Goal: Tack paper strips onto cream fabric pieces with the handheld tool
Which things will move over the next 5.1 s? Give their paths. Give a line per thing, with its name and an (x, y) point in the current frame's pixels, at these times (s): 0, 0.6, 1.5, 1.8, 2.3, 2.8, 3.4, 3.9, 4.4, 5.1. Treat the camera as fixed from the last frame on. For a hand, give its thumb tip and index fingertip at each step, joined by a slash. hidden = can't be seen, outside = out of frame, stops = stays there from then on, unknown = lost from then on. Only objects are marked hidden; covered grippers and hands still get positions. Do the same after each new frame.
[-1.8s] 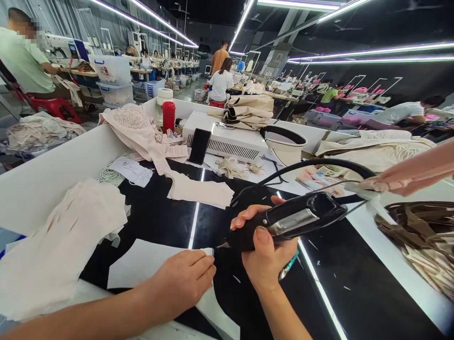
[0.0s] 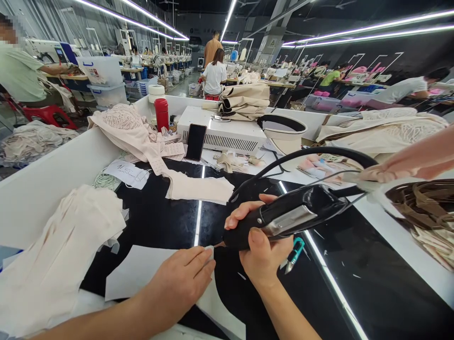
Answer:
black handheld tacking tool: (285, 215) (289, 213) (280, 215) (279, 212) (273, 216) (289, 207) (330, 269) (311, 265) (297, 258) (294, 255)
cream fabric piece: (149, 268) (149, 267) (148, 267) (148, 266) (148, 267) (145, 267) (153, 261) stops
left hand: (208, 269)/(215, 261) (207, 268)/(212, 260) (209, 269)/(213, 260) (207, 267)/(212, 260) (209, 268)/(212, 259) (205, 265)/(210, 256) (223, 305)/(224, 298) (217, 301)/(220, 285) (211, 294)/(222, 282) (209, 295)/(221, 287)
right hand: (250, 223)/(262, 199) (251, 223)/(261, 199) (243, 220)/(255, 200) (243, 220)/(254, 199) (238, 222)/(249, 201) (252, 218)/(266, 199) (301, 293)/(307, 253) (293, 299)/(301, 256) (296, 300)/(298, 253) (303, 305)/(303, 257)

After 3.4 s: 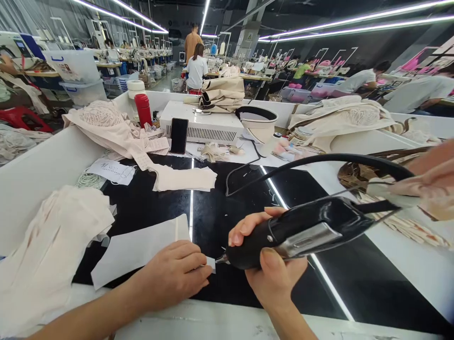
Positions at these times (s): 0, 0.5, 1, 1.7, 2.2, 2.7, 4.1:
left hand: (210, 274)/(211, 269) (207, 273)/(208, 259) (201, 269)/(210, 257) (199, 270)/(209, 261) (199, 269)/(209, 260) (207, 278)/(212, 269) (202, 271)/(210, 266)

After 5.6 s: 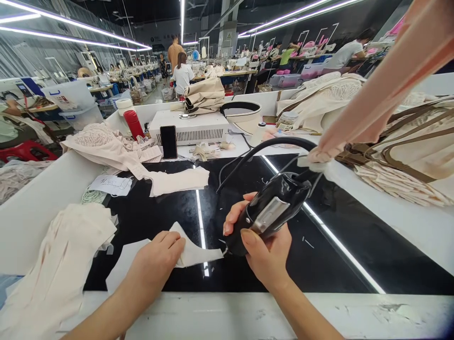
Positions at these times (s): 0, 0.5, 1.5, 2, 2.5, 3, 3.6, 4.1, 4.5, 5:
black handheld tacking tool: (268, 210) (266, 210) (251, 196) (253, 203) (247, 211) (251, 212) (249, 210) (245, 214) (250, 208) (244, 210)
cream fabric piece: (177, 249) (149, 249) (145, 260) (144, 260) (161, 269) (179, 278) (173, 279) stops
left hand: (166, 248)/(181, 253) (200, 260)/(208, 261) (180, 263)/(195, 269) (180, 261)/(195, 269) unknown
right hand: (238, 225)/(246, 203) (235, 224)/(244, 209) (222, 210)/(231, 198) (226, 217)/(232, 199) (223, 226)/(229, 202) (225, 228)/(232, 204) (224, 230)/(230, 204) (220, 231)/(225, 203) (223, 224)/(230, 199) (215, 224)/(224, 207)

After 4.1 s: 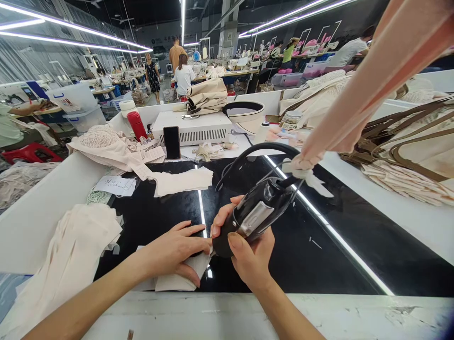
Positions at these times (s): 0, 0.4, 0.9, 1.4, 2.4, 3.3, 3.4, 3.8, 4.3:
black handheld tacking tool: (253, 214) (258, 208) (251, 210) (252, 210) (254, 203) (253, 201) (253, 201) (249, 205) (254, 210)
left hand: (202, 283)/(212, 256) (199, 282)/(207, 257) (200, 285)/(208, 257) (201, 285)/(208, 257) (201, 287)/(212, 245) (201, 289)/(208, 246) (201, 289)/(208, 245) (203, 290)/(210, 241) (205, 283)/(215, 236)
right hand: (227, 231)/(232, 203) (231, 224)/(236, 200) (223, 224)/(230, 207) (223, 222)/(232, 206) (226, 215)/(236, 197) (226, 214)/(235, 194) (227, 214)/(236, 194) (223, 218)/(233, 197) (229, 219)/(238, 197)

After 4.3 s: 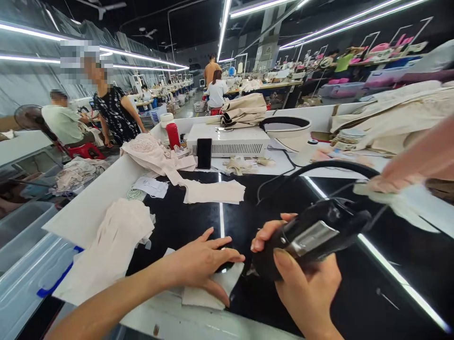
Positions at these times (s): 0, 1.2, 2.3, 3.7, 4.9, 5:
black handheld tacking tool: (306, 238) (274, 225) (277, 240) (269, 245) stops
cream fabric piece: (204, 296) (195, 288) (194, 288) (190, 288) (193, 286) (196, 283)
left hand: (231, 308)/(245, 258) (215, 300)/(226, 264) (217, 300)/(224, 267) (211, 295)/(237, 258) (212, 294)/(229, 268) (211, 277)/(218, 266)
right hand: (274, 242)/(284, 220) (239, 234)/(247, 221) (244, 251)/(251, 225) (232, 255)/(241, 228) (233, 252)/(245, 230) (234, 252)/(246, 230)

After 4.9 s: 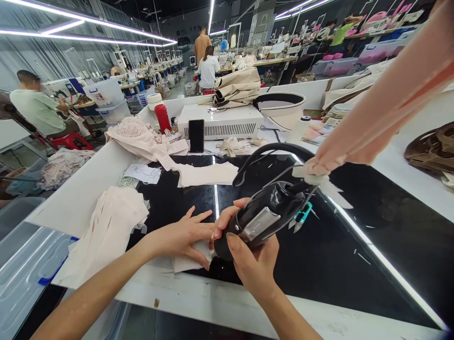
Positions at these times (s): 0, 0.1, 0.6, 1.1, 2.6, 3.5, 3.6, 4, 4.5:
black handheld tacking tool: (259, 218) (259, 218) (288, 217) (296, 204) (320, 231) (263, 182) (265, 182) (269, 187) (270, 189)
cream fabric piece: (189, 262) (192, 259) (203, 241) (197, 244) (205, 258) stops
left hand: (207, 266)/(223, 243) (206, 252)/(213, 242) (198, 255)/(207, 258) (176, 248)/(184, 247) (214, 237)/(221, 237) (213, 237)/(223, 234) (213, 236)/(222, 235) stops
right hand: (225, 228)/(236, 207) (225, 228)/(237, 207) (246, 228)/(256, 204) (253, 214)/(267, 195) (276, 233)/(282, 209) (235, 189)/(246, 175) (234, 189)/(245, 175) (241, 195)/(251, 179) (241, 197)/(251, 183)

